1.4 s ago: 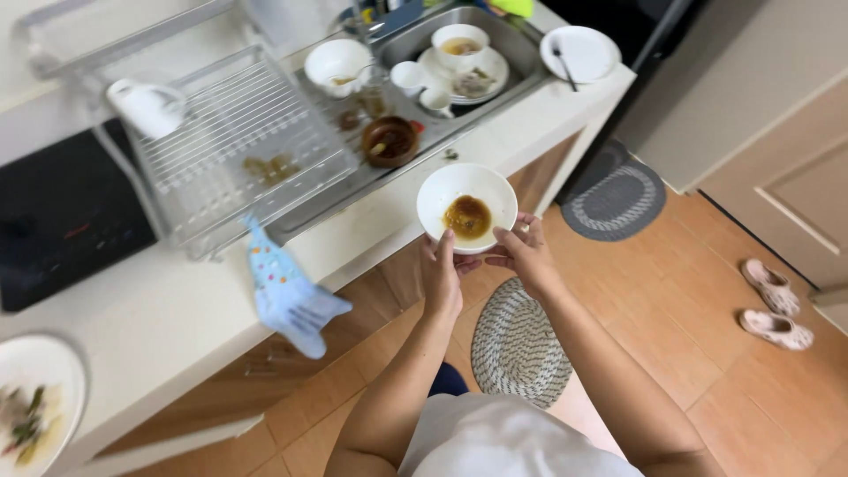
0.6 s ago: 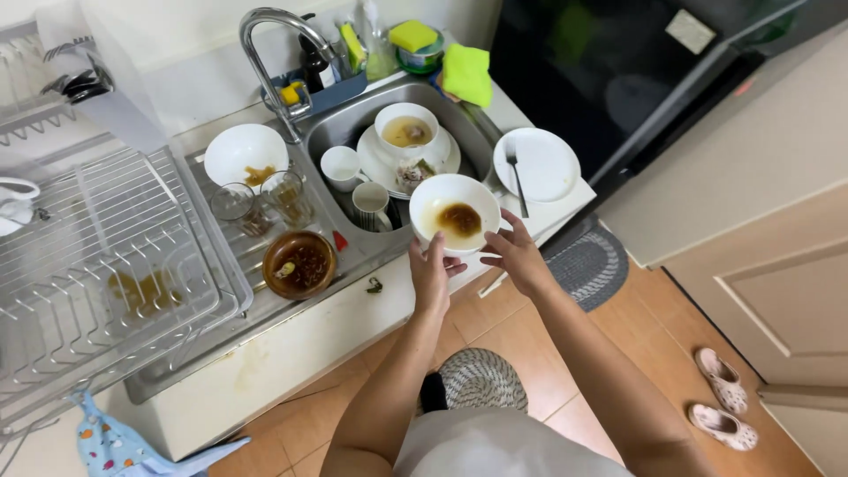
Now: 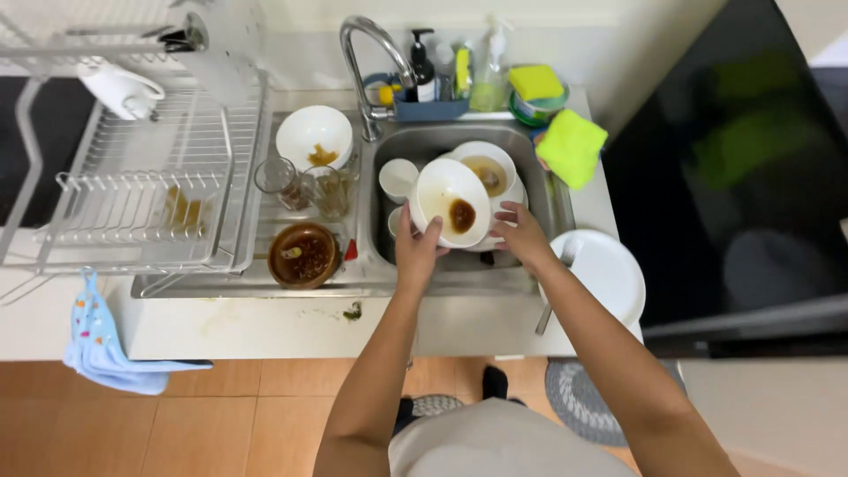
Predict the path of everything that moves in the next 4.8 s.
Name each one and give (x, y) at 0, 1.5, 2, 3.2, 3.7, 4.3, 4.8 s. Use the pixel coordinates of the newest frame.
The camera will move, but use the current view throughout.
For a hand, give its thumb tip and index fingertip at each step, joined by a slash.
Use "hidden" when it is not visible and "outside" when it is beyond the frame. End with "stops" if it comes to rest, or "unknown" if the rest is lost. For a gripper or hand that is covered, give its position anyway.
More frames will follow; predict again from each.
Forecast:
white bowl with brown sauce: (450, 203) (450, 186) (441, 201) (228, 311) (255, 295) (280, 259) (288, 249)
brown wooden bowl: (303, 256) (303, 256) (303, 256) (296, 264) (332, 252) (375, 252) (432, 209)
left hand: (438, 219)/(412, 199) (463, 200)/(428, 173) (452, 215)/(415, 191) (203, 347)/(197, 339) (227, 328)/(229, 318) (275, 293)/(287, 286) (412, 225)/(413, 216)
right hand: (495, 224)/(502, 205) (466, 208)/(469, 167) (465, 199)/(464, 182) (306, 272)/(327, 256) (352, 261)/(365, 242) (395, 261)/(412, 244) (458, 213)/(466, 197)

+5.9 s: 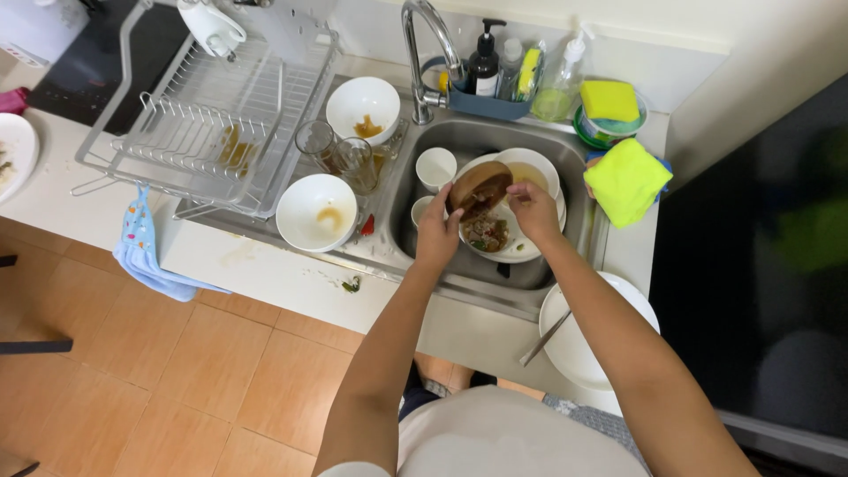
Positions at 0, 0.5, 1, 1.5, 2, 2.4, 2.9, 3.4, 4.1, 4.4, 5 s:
brown wooden bowl: (480, 189) (468, 192) (491, 201) (589, 212) (560, 193) (500, 194) (489, 189) (493, 197) (493, 199) stops
metal fork: (546, 338) (546, 338) (546, 338) (561, 303) (505, 209) (466, 209) (465, 192) (471, 183) (470, 195) (469, 203) (460, 206)
left hand: (461, 211)/(450, 183) (453, 201)/(451, 186) (462, 199)/(472, 193) (561, 318)/(564, 306) (489, 232)/(489, 228) (448, 217)/(460, 208) (443, 209)/(454, 199) (442, 207)/(455, 189) (441, 215)/(457, 202) (442, 219)/(460, 206) (441, 230)/(454, 216)
right hand: (510, 197)/(509, 189) (504, 189)/(508, 175) (533, 218)/(544, 207) (607, 232)/(618, 225) (576, 213)/(588, 202) (529, 213)/(537, 193) (519, 209)/(531, 192) (523, 217)/(538, 196) (523, 213)/(534, 188) (521, 216)/(528, 189) (519, 212)/(527, 187)

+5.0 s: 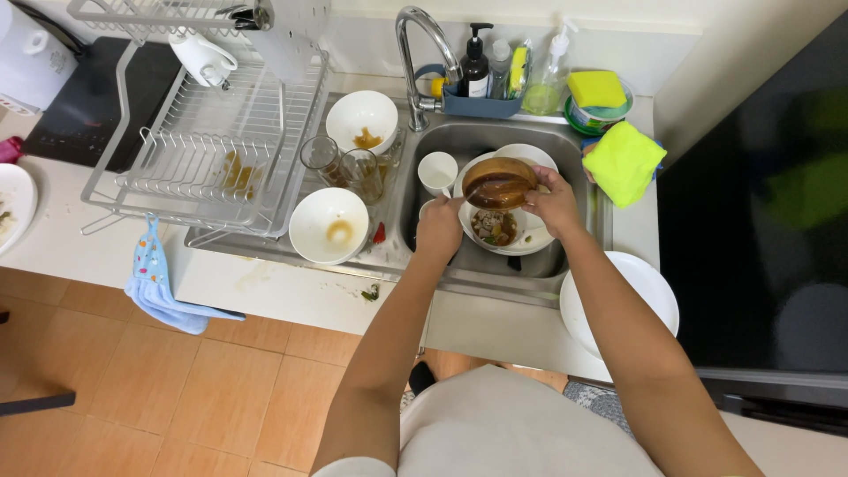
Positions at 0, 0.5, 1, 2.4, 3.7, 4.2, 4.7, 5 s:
left hand: (454, 218)/(465, 204) (453, 210)/(461, 192) (449, 215)/(459, 202) (450, 217)/(461, 204) (466, 228)/(459, 218) (476, 228)/(467, 217) (487, 227)/(484, 217) (475, 227)/(478, 210)

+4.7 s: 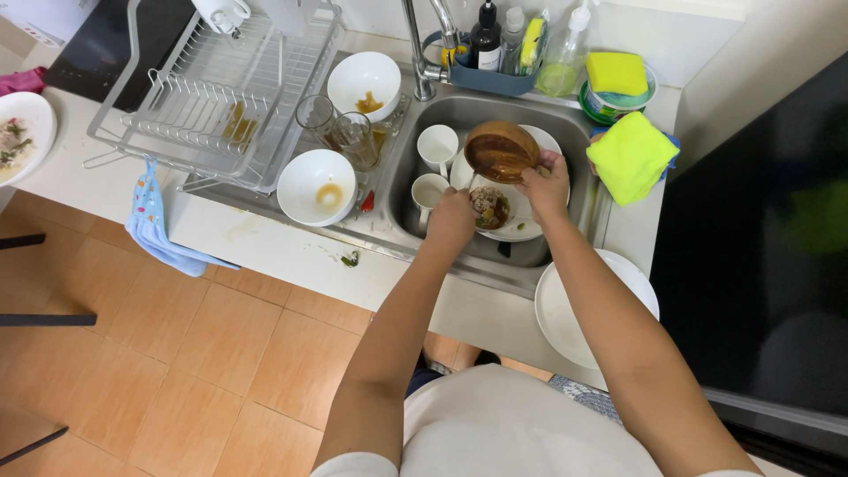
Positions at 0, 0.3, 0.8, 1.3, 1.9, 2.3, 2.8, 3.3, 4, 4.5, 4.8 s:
brown wooden bowl: (502, 152) (500, 151) (500, 155) (495, 149) (315, 186) (299, 195) (303, 198) (291, 188) stops
metal fork: (470, 183) (469, 178) (461, 200) (411, 211) (263, 195) (268, 197) (276, 191) (289, 154) (314, 122) (355, 152) (398, 187)
white bowl with yellow-brown residue: (364, 86) (364, 86) (364, 86) (364, 86) (364, 86) (364, 86) (364, 86) (364, 86) (364, 85) (423, 119) (464, 161)
left hand: (470, 211)/(470, 200) (458, 210)/(464, 192) (439, 218)/(448, 211) (405, 235)/(405, 223) (273, 210)/(267, 202) (270, 220)/(265, 209) (273, 212)/(274, 201) (290, 178)/(294, 167) (316, 153)/(320, 140) (349, 188)/(357, 175) (384, 219)/(393, 207)
right hand: (524, 168)/(537, 153) (523, 169)/(536, 153) (525, 168)/(536, 153) (507, 174)/(506, 170) (336, 193)/(354, 186) (312, 195)/(330, 193) (321, 199)/(337, 196) (366, 143)/(374, 148) (381, 103)/(375, 117) (433, 149)/(441, 148) (468, 193)/(497, 177)

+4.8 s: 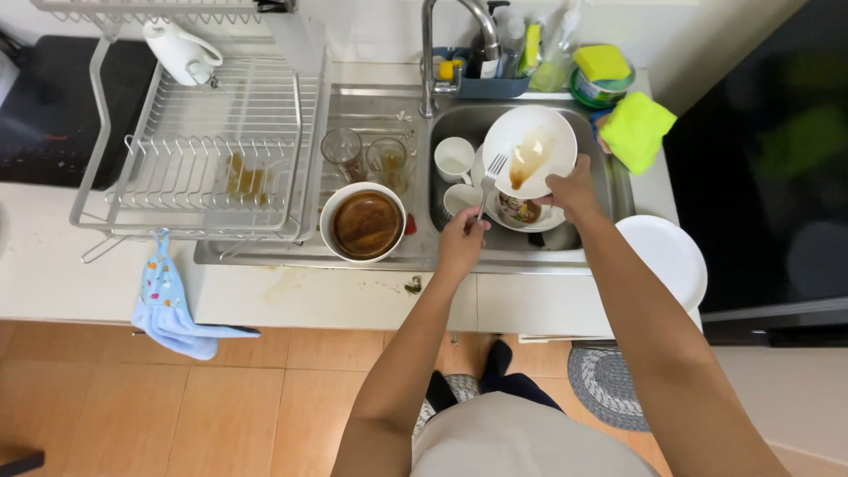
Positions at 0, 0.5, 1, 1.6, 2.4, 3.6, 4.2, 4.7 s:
white bowl with brown sauce: (363, 223) (363, 223) (363, 223) (359, 226) (340, 213) (343, 213) (351, 215) (351, 215)
brown wooden bowl: (364, 224) (364, 224) (364, 224) (362, 227) (343, 217) (344, 214) (352, 216) (352, 216)
metal fork: (486, 188) (492, 194) (364, 241) (331, 238) (281, 233) (299, 216) (341, 283) (347, 295)
white bowl with yellow-brown residue: (530, 151) (538, 161) (460, 186) (454, 207) (373, 228) (351, 228) stops
left hand: (481, 223)/(481, 210) (492, 227)/(487, 213) (394, 251)/(393, 268) (357, 259)/(357, 266) (321, 256)/(317, 266) (323, 243)/(319, 245) (353, 288)/(346, 300) (346, 325)/(348, 312)
right hand: (546, 179)/(565, 158) (568, 187)/(577, 147) (496, 211)/(482, 198) (483, 234)/(475, 223) (389, 242)/(398, 225) (383, 225)/(371, 220) (400, 299)/(402, 282) (401, 281)/(397, 278)

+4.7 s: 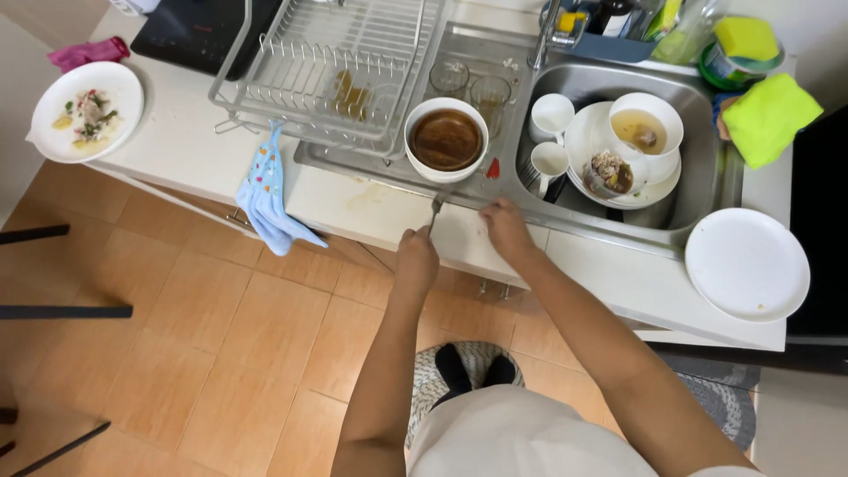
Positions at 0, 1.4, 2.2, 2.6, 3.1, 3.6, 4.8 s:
metal fork: (435, 213) (467, 198) (474, 191) stops
dark green food scrap: hidden (501, 225) (531, 221) (653, 187) hidden hidden hidden
red food scrap: (493, 168) (513, 198) hidden hidden hidden (628, 171) (628, 171)
left hand: (426, 240)/(430, 230) (458, 219)/(463, 203) (529, 218)/(533, 209) (611, 195)/(613, 184) (635, 165)/(631, 161) (481, 198)/(478, 191) (455, 250)/(454, 222)
right hand: (485, 218)/(481, 214) (515, 198)/(509, 192) (537, 212)/(536, 204) (643, 187)/(645, 174) (654, 163)/(653, 155) (541, 216)/(538, 209) (501, 213)/(497, 207)

